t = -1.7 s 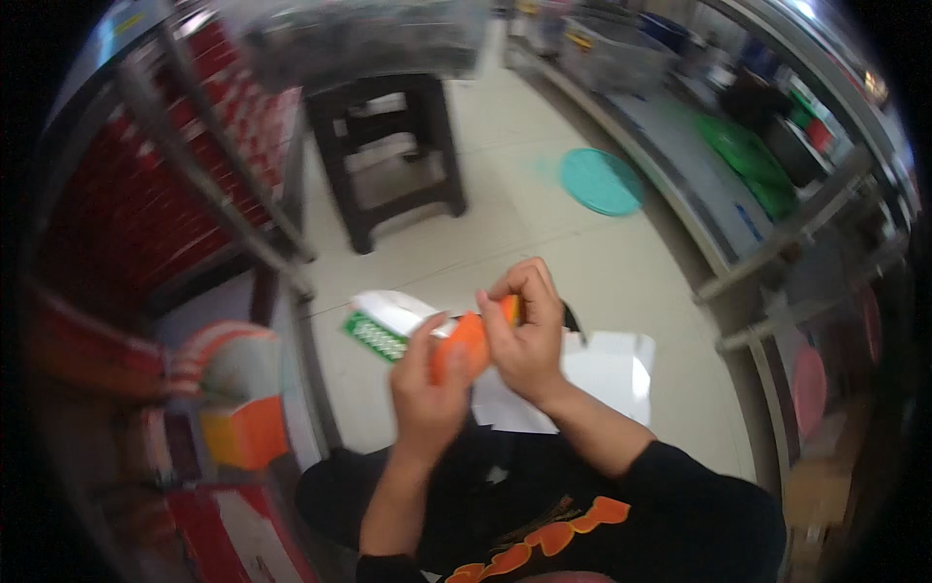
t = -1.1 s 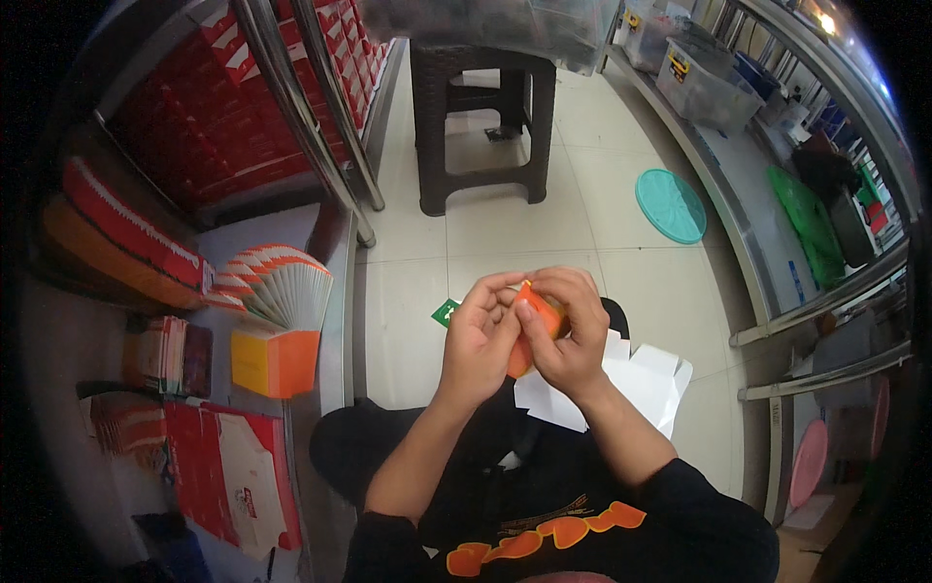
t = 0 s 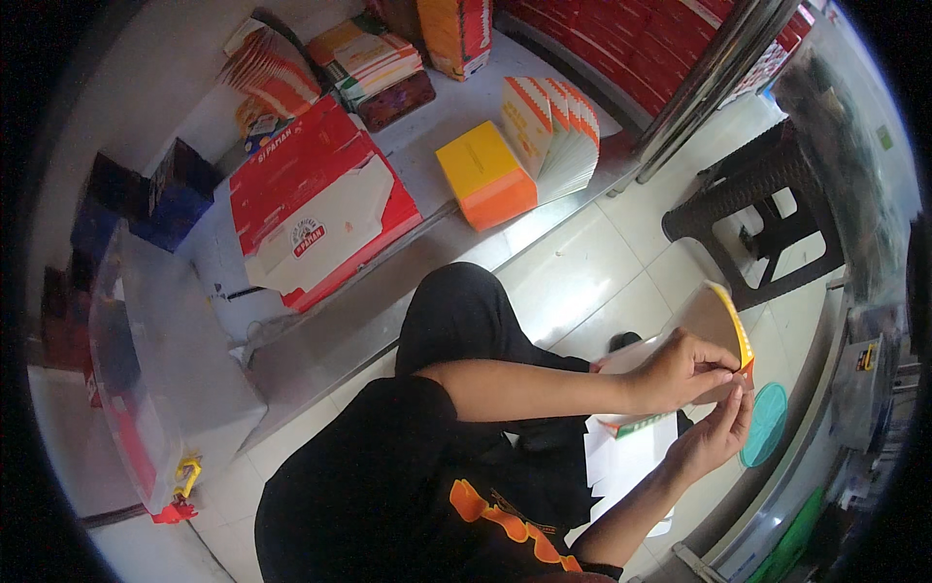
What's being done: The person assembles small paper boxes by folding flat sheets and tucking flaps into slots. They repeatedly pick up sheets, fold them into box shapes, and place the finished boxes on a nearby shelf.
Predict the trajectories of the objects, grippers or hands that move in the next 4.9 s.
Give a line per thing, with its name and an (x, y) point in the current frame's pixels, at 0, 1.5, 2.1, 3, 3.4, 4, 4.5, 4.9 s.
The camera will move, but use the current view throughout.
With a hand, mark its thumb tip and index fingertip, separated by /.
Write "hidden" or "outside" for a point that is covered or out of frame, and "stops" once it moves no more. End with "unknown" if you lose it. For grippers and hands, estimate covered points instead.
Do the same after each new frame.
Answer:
orange, yellow and green printed paper box: (699, 338) (698, 418) (545, 372) (481, 148) (505, 163) (492, 163) stops
orange, yellow and green printed paper box: (629, 459) (629, 459) (629, 459) (629, 459) (629, 459) (624, 468) (666, 469) (717, 421)
left hand: (725, 379)/(733, 375) (728, 392)/(764, 362) (569, 331)/(568, 298) (476, 167)/(452, 136) (477, 162)/(454, 130) (607, 359)/(604, 314) (647, 414)/(655, 359) (722, 376)/(712, 371)
right hand: (738, 390)/(739, 374) (740, 432)/(752, 403) (580, 351)/(587, 280) (508, 142)/(516, 114) (570, 167)/(591, 129) (573, 478)/(593, 462) (671, 494)/(679, 481) (702, 447)/(721, 443)

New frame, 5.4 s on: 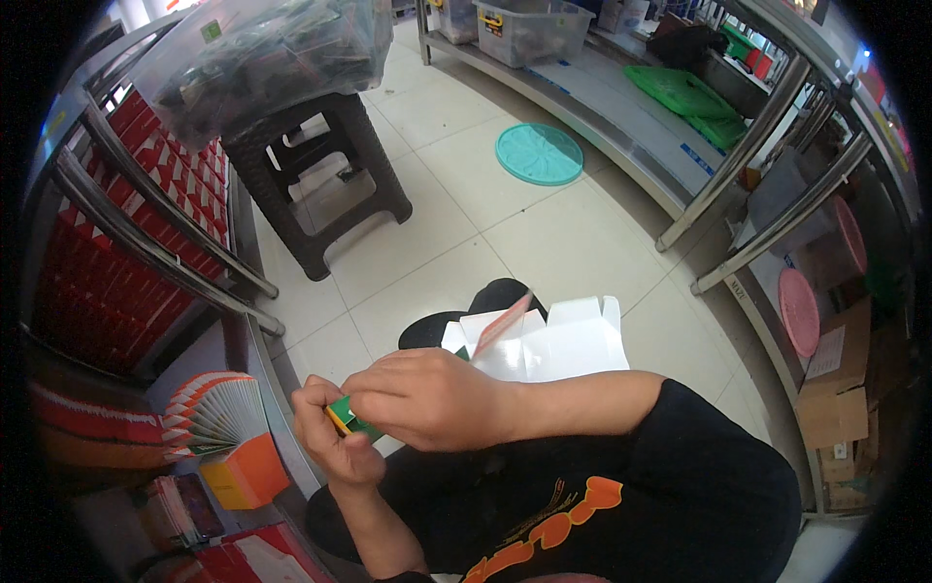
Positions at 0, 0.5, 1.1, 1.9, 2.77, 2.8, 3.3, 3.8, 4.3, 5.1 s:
orange, yellow and green printed paper box: (459, 357) (463, 342) (318, 351) (279, 422) (303, 399) (299, 399) (363, 455) (385, 472) (303, 433) (281, 435)
left hand: (352, 414)/(335, 404) (371, 400)/(341, 401) (292, 412)/(263, 422) (323, 379)/(314, 378) (332, 395)/(314, 369) (338, 396)/(319, 367) (438, 396)/(423, 385) (361, 372)/(352, 351) (341, 340)/(333, 334) (369, 346)/(364, 340)
right hand: (373, 418)/(368, 405) (382, 403)/(376, 390) (365, 368)/(369, 336) (351, 384)/(345, 371) (359, 397)/(335, 354) (357, 406)/(329, 359) (385, 329)/(401, 344) (407, 301)/(404, 298) (409, 313)/(397, 302) (389, 344)/(380, 302)

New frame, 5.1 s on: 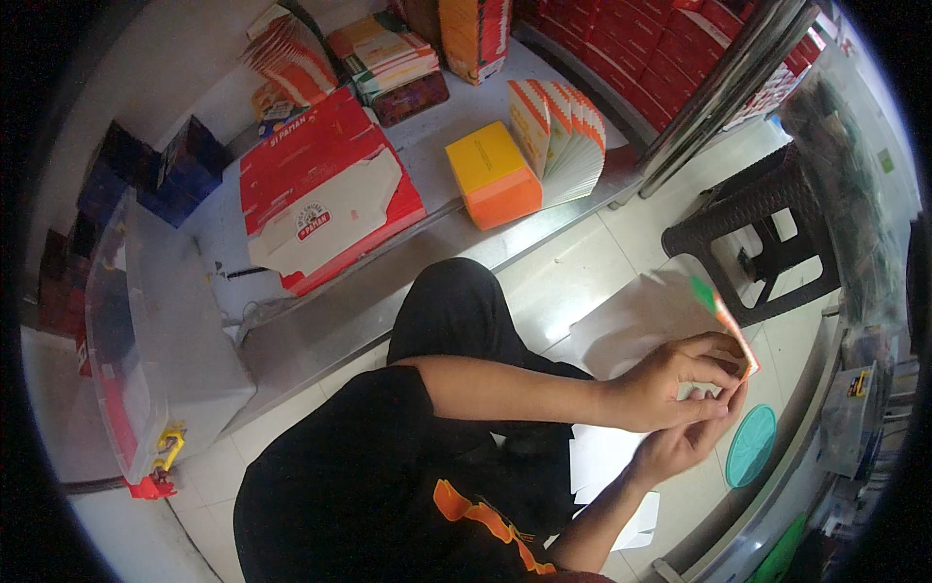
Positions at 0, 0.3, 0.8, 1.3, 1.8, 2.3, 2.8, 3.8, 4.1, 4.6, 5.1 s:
orange, yellow and green printed paper box: (670, 321) (695, 379) (680, 394) (664, 421) (717, 385) (706, 281) (711, 341) (697, 357) (701, 359) (698, 394) (697, 366)
left hand: (722, 398)/(721, 388) (710, 329)/(712, 323) (698, 367)/(702, 354) (699, 395)/(683, 382) (663, 446)/(733, 320) (698, 334)/(677, 220) (699, 382)/(721, 297) (684, 398)/(706, 307) (693, 387)/(709, 295) (701, 367)/(723, 287) (713, 379)/(707, 371)
right hand: (700, 397)/(728, 384) (716, 393)/(736, 373) (730, 407)/(733, 401) (696, 400)/(697, 407) (764, 423)/(773, 399) (678, 398)/(684, 387) (705, 398)/(710, 395) (699, 396)/(732, 380) (710, 396)/(732, 382) (726, 412)/(742, 410) (749, 422)/(760, 421)

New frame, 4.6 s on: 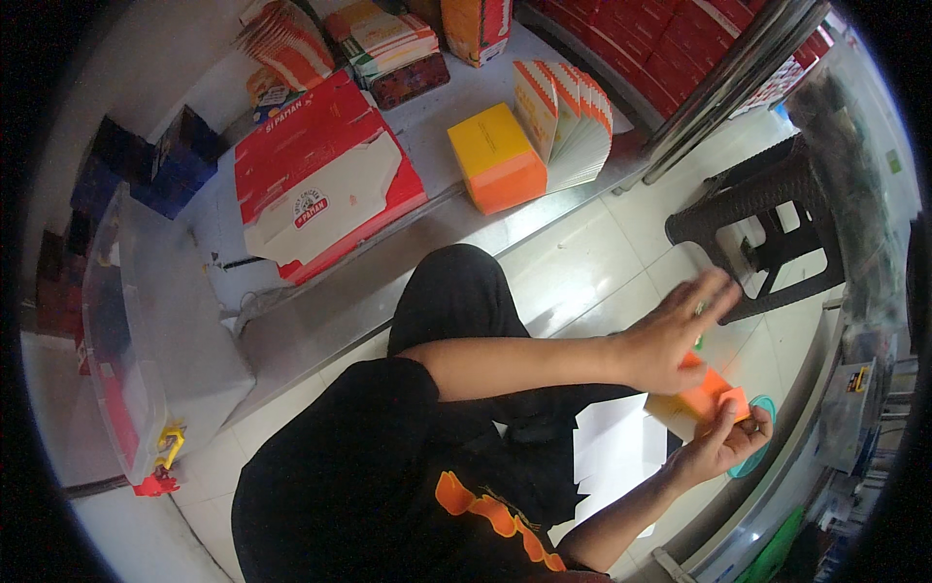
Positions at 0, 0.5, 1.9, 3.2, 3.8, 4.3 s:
orange, yellow and green printed paper box: (705, 386) (705, 358) (759, 391) (791, 385) (815, 405) (798, 423)
left hand: (709, 360)/(733, 279) (721, 372)/(715, 364) (705, 340)/(706, 327) (684, 328)/(686, 322) (652, 227)/(695, 240) (696, 321)/(721, 282)
right hand: (732, 405)/(748, 404) (756, 416)/(766, 415) (709, 367)/(716, 358) (677, 353)/(706, 335) (733, 384)/(729, 341) (674, 358)/(675, 353)

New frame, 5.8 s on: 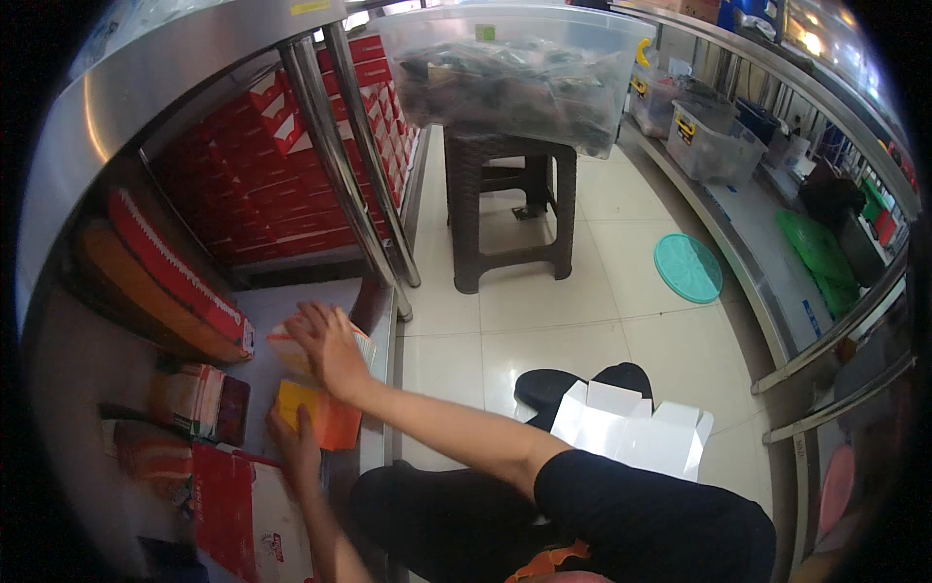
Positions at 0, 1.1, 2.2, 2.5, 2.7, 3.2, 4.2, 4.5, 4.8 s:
orange, yellow and green printed paper box: (317, 396) (293, 422) stops
orange, yellow and green printed paper box: (629, 430) (625, 433) (531, 368) (471, 403) (464, 395) (481, 384) (436, 328) (453, 328) (477, 358)
left hand: (299, 407)/(278, 398) (574, 438)/(562, 428) (577, 365)/(498, 313) (492, 353)/(461, 368) (494, 344)/(475, 343) (503, 338)/(495, 339) (524, 337)/(516, 327) (507, 329)/(501, 329) (526, 345)/(521, 340)
right hand: (310, 358)/(292, 324) (589, 463)/(589, 460) (602, 350)/(591, 331) (548, 361)/(539, 350) (531, 345)/(524, 337) (541, 334)/(529, 321) (551, 347)/(536, 333) (565, 321)/(563, 308) (557, 338)/(558, 322)

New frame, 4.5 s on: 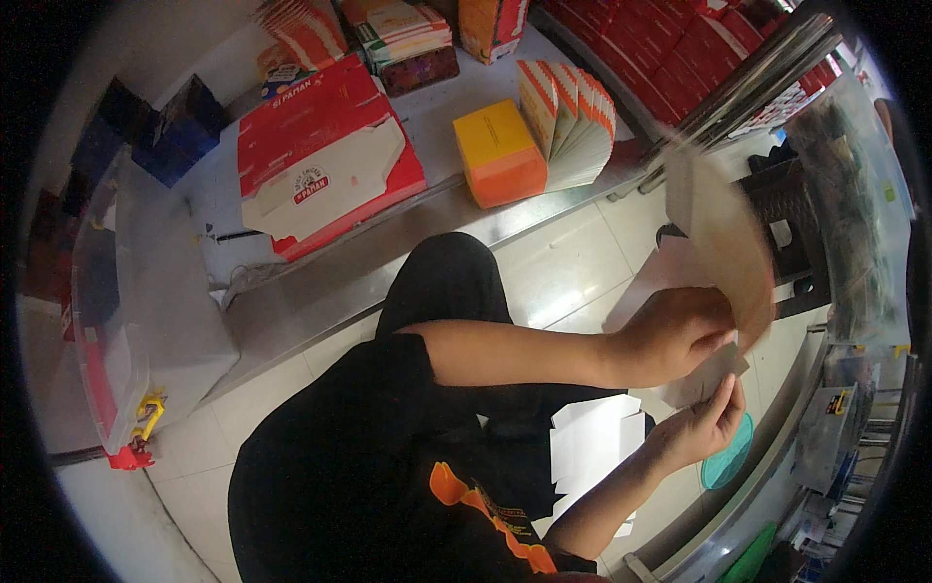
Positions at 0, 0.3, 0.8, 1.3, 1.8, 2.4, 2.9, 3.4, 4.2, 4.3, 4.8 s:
orange, yellow and green printed paper box: (706, 284) (686, 318) (693, 324) (692, 324) (697, 305) (688, 324) (729, 306) (627, 410) (689, 330) (675, 314) (668, 298)
left hand: (729, 339)/(722, 331) (715, 361)/(714, 352) (723, 380)/(724, 361) (707, 391)/(723, 363) (716, 370)/(718, 350) (705, 383)/(713, 355) (714, 372)/(717, 365) (721, 367)/(745, 353) (729, 343)/(729, 324) (724, 371)/(722, 366) (724, 385)/(729, 371)
right hand: (727, 380)/(730, 371) (709, 379)/(715, 371) (713, 383)/(735, 367) (725, 392)/(737, 373) (733, 391)/(739, 380) (706, 374)/(724, 369) (717, 377)/(733, 364) (705, 383)/(721, 371) (729, 403)/(735, 385) (726, 394)/(732, 378) (708, 380)/(737, 360)

